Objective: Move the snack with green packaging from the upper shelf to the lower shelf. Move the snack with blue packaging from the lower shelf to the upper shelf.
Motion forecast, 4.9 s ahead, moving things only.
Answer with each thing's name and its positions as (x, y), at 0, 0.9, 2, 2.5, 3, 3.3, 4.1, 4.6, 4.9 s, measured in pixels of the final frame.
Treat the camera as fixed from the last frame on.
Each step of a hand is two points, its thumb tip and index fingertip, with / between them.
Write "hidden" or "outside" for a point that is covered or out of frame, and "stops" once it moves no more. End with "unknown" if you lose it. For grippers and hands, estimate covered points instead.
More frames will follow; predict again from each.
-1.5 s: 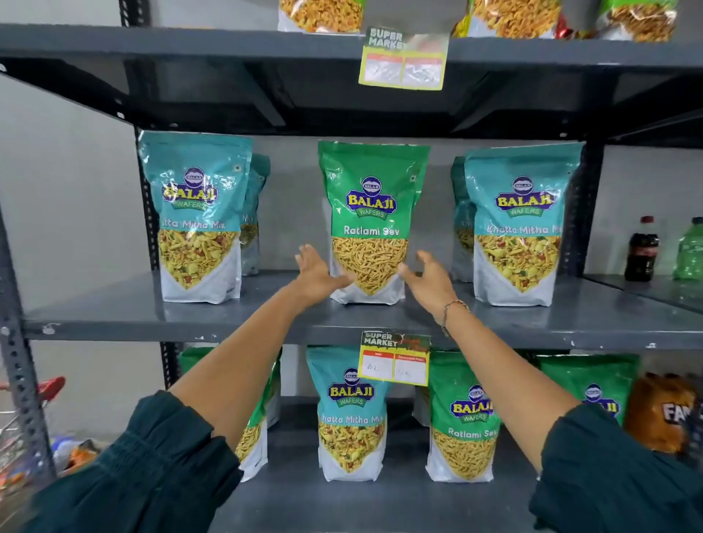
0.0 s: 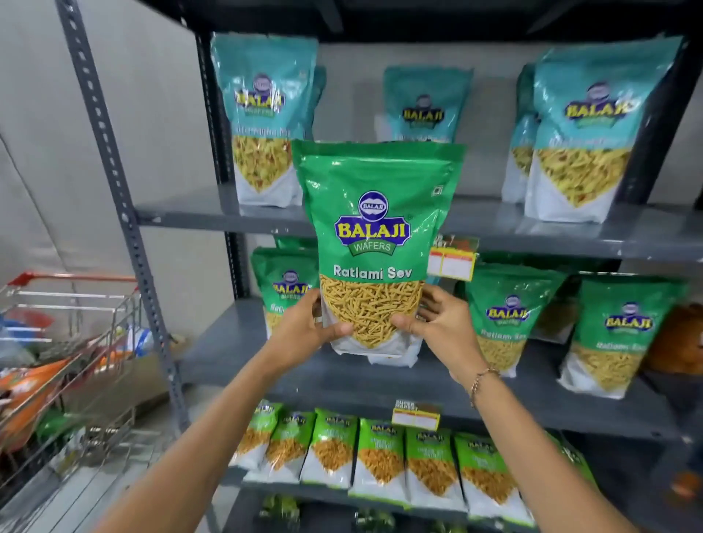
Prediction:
green Balaji Ratlami Sev pouch: (373, 248) (331, 320) (323, 319) stops
blue Balaji Khatta Mitha Mix pouch: (396, 301) (396, 301) (395, 299) (405, 308) (434, 332) (443, 342) (417, 138) (426, 113) (426, 125)
left hand: (360, 328)/(338, 298) (320, 368)/(298, 345) (372, 344)/(349, 330) (384, 344)/(379, 332) (405, 374)/(397, 360) (409, 401)/(397, 377) (380, 228)/(377, 206) (397, 180)/(394, 163) (401, 182)/(399, 169)
right hand: (391, 322)/(403, 289) (341, 365)/(350, 342) (402, 347)/(420, 334) (409, 356)/(426, 346) (437, 389)/(454, 370) (452, 411)/(468, 389) (444, 219)/(452, 203) (440, 175)/(447, 161) (438, 179)/(445, 166)

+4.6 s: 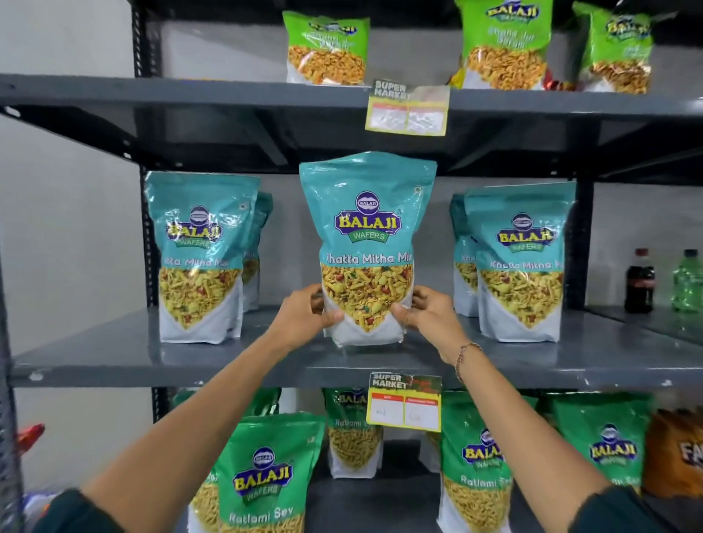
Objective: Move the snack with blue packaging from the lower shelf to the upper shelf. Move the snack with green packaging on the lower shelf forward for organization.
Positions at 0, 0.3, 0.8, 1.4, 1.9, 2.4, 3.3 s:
green Balaji Ratlami Sev pouch: (263, 491) (263, 491) (263, 491) (263, 491) (263, 491) (263, 491) (354, 454)
blue Balaji Khatta Mitha Mix pouch: (368, 249) (370, 255) (370, 260) (369, 261) (366, 307) stops
left hand: (344, 315)/(340, 296) (350, 311)/(347, 296) (349, 314)/(347, 300) (346, 314)/(331, 301) (307, 393)/(316, 395) outside (346, 521)/(322, 506)
right hand: (389, 308)/(395, 294) (389, 307)/(395, 293) (387, 310)/(394, 296) (391, 311)/(395, 307) (357, 390)/(351, 391) outside (371, 516)/(378, 494)

